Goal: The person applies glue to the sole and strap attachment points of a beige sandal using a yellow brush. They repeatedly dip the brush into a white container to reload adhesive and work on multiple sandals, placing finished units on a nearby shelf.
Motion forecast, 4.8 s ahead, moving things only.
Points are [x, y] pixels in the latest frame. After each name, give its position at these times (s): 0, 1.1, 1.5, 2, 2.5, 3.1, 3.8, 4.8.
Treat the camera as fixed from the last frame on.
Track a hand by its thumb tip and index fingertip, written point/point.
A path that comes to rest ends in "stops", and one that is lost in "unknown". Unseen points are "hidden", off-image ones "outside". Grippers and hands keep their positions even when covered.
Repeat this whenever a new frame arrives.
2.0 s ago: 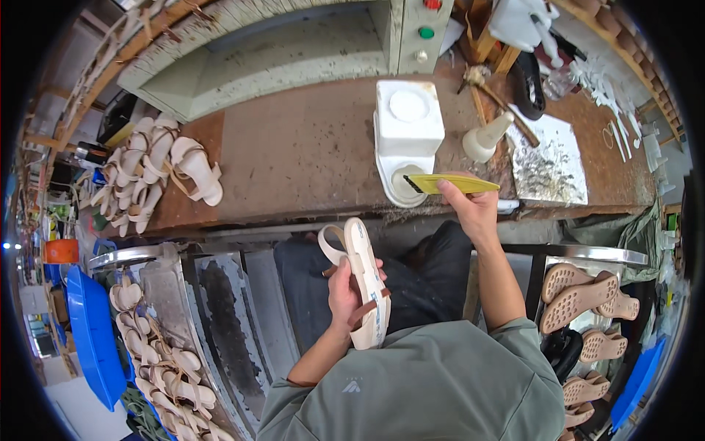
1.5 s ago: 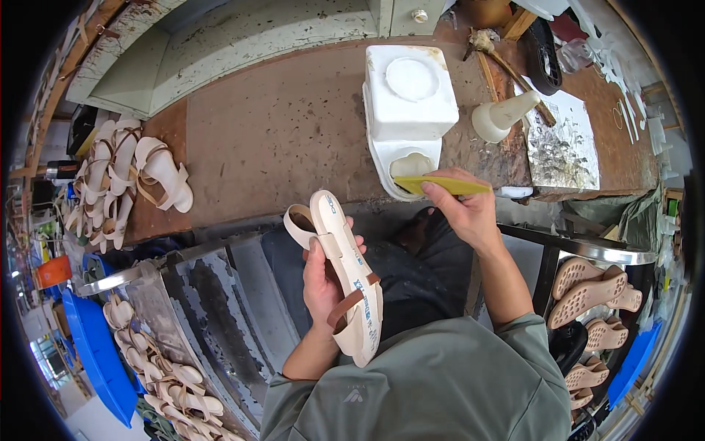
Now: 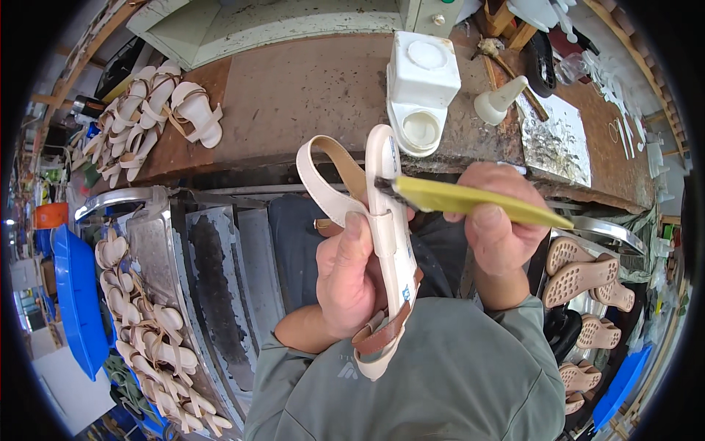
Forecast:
yellow glue brush: [471, 202] [467, 311] [484, 296] [481, 282] [442, 369] [472, 254] [464, 189] [463, 270]
beige sandal with brown strap: [381, 251] [387, 255] [391, 265] [383, 281] [356, 297] [261, 241] [295, 199] [273, 234]
left hand: [346, 213]/[398, 184] [342, 203]/[411, 192] [356, 216]/[419, 202] [333, 251]/[404, 207] [293, 269]/[370, 212] [181, 236]/[196, 154] [355, 254]/[360, 239] [369, 254]/[374, 230]
right hand: [468, 217]/[471, 195] [468, 316]/[472, 300] [480, 310]/[483, 284] [473, 295]/[480, 276] [434, 373]/[436, 367] [463, 247]/[441, 244] [447, 175]/[441, 198] [448, 295]/[449, 262]

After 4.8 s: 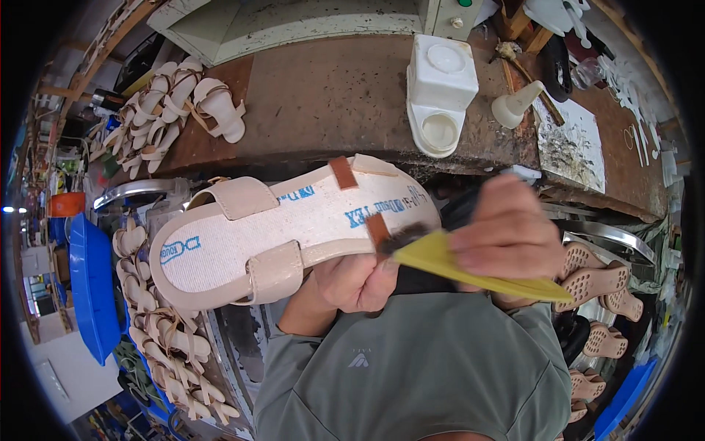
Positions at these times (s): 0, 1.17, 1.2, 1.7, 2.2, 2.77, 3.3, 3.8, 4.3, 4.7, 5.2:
yellow glue brush: [471, 267] [480, 161] [477, 165] [466, 249] [471, 297] [471, 326] [483, 262] [485, 274] [487, 290] [441, 235] [504, 191]
beige sandal with brown strap: [295, 229] [351, 164] [353, 165] [357, 200] [359, 225] [376, 237] [354, 233] [311, 225] [309, 223] [308, 231] [317, 209]
left hand: [385, 250]/[391, 228] [347, 204]/[368, 176] [352, 212]/[377, 186] [365, 264]/[377, 257] [358, 291]/[392, 231] [360, 278]/[392, 241] [367, 314]/[377, 299] [376, 325]/[359, 313] [377, 324]/[357, 315] [329, 311]/[351, 260] [253, 249]/[294, 226]
right hand: [457, 290]/[459, 258] [473, 157]/[468, 154] [476, 165]/[469, 160] [449, 256]/[456, 236] [454, 305]/[462, 285] [458, 339]/[468, 321] [466, 272]/[468, 254] [467, 287]/[467, 265] [464, 317]/[465, 287] [419, 259]/[419, 234] [519, 181]/[494, 156]

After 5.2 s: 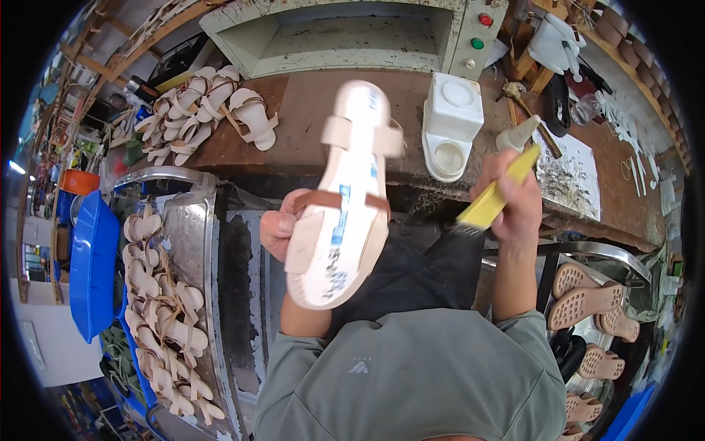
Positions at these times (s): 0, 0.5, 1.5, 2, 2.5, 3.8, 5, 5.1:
yellow glue brush: [498, 191] [457, 184] [443, 331] [474, 302] [472, 317] [459, 346] [460, 268] [464, 326]
beige sandal with brown strap: [346, 198] [358, 207] [373, 237] [382, 236] [386, 236] [367, 242] [355, 243] [357, 238]
left hand: [284, 228]/[326, 209] [324, 237]/[287, 206] [406, 268]/[398, 239] [401, 273]/[389, 246] [392, 284]/[374, 250] [382, 267]/[375, 250] [376, 268]/[368, 248] [375, 265]/[365, 243]
right hand: [509, 183]/[489, 164] [448, 153]/[441, 169] [435, 317]/[433, 310] [461, 294]/[458, 283] [470, 329]/[469, 315] [463, 349]/[458, 348] [458, 298]/[458, 271] [466, 344]/[465, 322]

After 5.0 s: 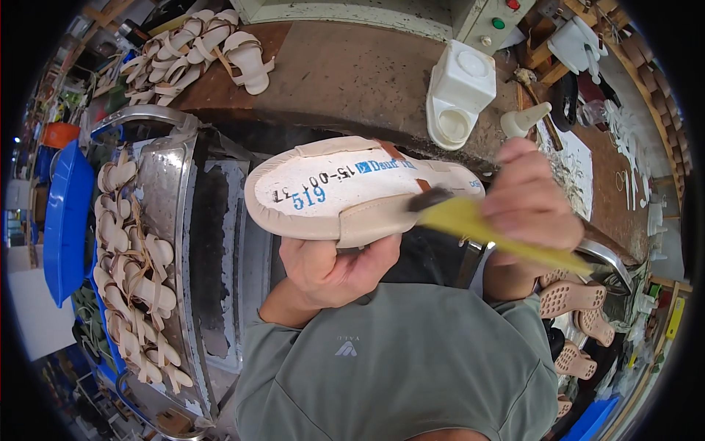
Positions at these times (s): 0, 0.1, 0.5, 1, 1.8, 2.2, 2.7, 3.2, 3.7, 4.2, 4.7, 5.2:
yellow glue brush: [493, 229] [486, 299] [487, 183] [460, 181] [480, 137] [477, 143] [494, 150] [488, 206] [499, 149] [480, 142] [494, 152] [496, 207]
beige sandal with brown strap: [361, 190] [364, 184] [333, 165] [347, 96] [363, 125] [373, 132] [416, 140] [426, 161] [387, 141] [394, 132] [427, 136] [428, 152]
left hand: [381, 222]/[378, 196] [380, 219]/[374, 190] [264, 194]/[261, 152] [400, 179]/[355, 93] [355, 142]/[362, 152] [363, 152]/[373, 160] [418, 190]/[410, 200] [428, 246]/[419, 242] [386, 188]/[379, 202] [393, 160]/[391, 174] [426, 200]/[413, 203] [426, 238]/[414, 233]
right hand: [487, 264]/[492, 232] [487, 321]/[489, 295] [473, 170]/[453, 170] [449, 147]/[438, 163] [473, 137]/[474, 132] [470, 139]/[469, 138] [497, 155]/[493, 143] [478, 216]/[490, 199] [496, 147]/[492, 143] [477, 139]/[471, 139] [489, 159]/[491, 146] [489, 217]/[494, 202]

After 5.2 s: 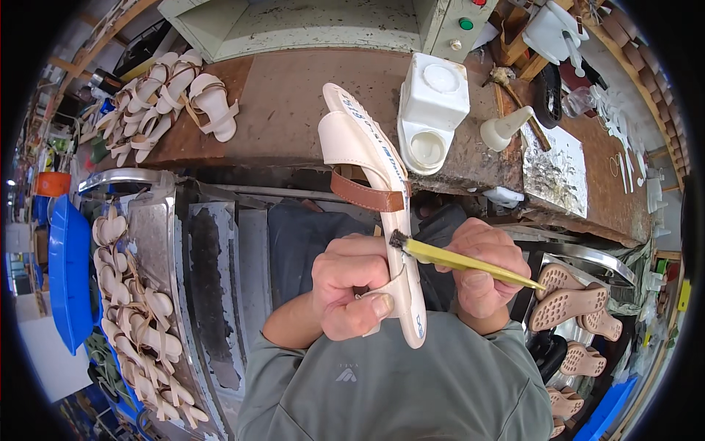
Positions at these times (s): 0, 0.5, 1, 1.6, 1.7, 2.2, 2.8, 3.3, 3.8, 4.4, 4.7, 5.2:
yellow glue brush: [463, 260] [466, 300] [468, 279] [480, 287] [483, 275] [461, 158] [460, 162] [452, 207] [471, 266] [472, 312] [480, 338] [467, 274]
beige sandal with brown strap: [381, 212] [372, 224] [371, 239] [368, 243] [367, 244] [339, 193] [357, 166] [371, 183] [376, 218] [369, 231] [364, 236] [352, 247]
left hand: [383, 307]/[374, 299] [377, 314]/[367, 303] [373, 331]/[364, 316] [385, 341]/[367, 333] [383, 345]/[366, 335] [345, 248]/[341, 252] [348, 212]/[365, 217] [376, 268]/[367, 269] [381, 315]/[372, 308] [376, 319]/[364, 309] [376, 326]/[359, 314] [351, 345]/[355, 336]
right hand: [456, 271]/[460, 257] [459, 312]/[464, 293] [461, 287]/[461, 272] [481, 299]/[475, 276] [479, 289]/[478, 266] [456, 157]/[452, 155] [455, 157]/[451, 157] [444, 213]/[450, 196] [474, 275]/[468, 257] [462, 323]/[469, 305] [472, 340]/[474, 327] [455, 295]/[457, 285]

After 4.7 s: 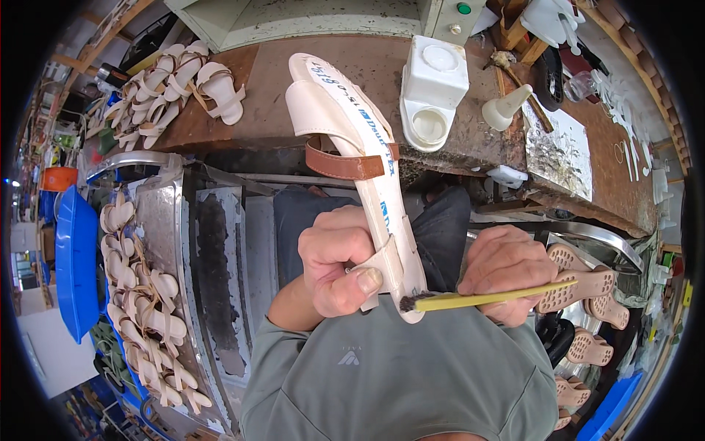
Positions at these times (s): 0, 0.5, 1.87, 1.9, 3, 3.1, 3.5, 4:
yellow glue brush: [485, 297] [466, 224] [430, 144] [424, 138] [566, 44] [555, 34] [532, 45] [456, 73]
beige sandal with brown strap: [361, 183] [350, 192] [367, 41] [357, 37] hidden hidden hidden hidden
left hand: [376, 279]/[359, 271] [350, 298]/[355, 295] [334, 166]/[328, 146] [346, 174]/[344, 152] outside outside [230, 100]/[218, 83] [221, 90]/[222, 84]
right hand: [477, 300]/[477, 285] [456, 248]/[456, 234] [401, 128]/[400, 149] [396, 121]/[399, 143] [549, 14]/[538, 31] [540, 4]/[527, 22] [545, 25]/[522, 26] [479, 79]/[446, 92]

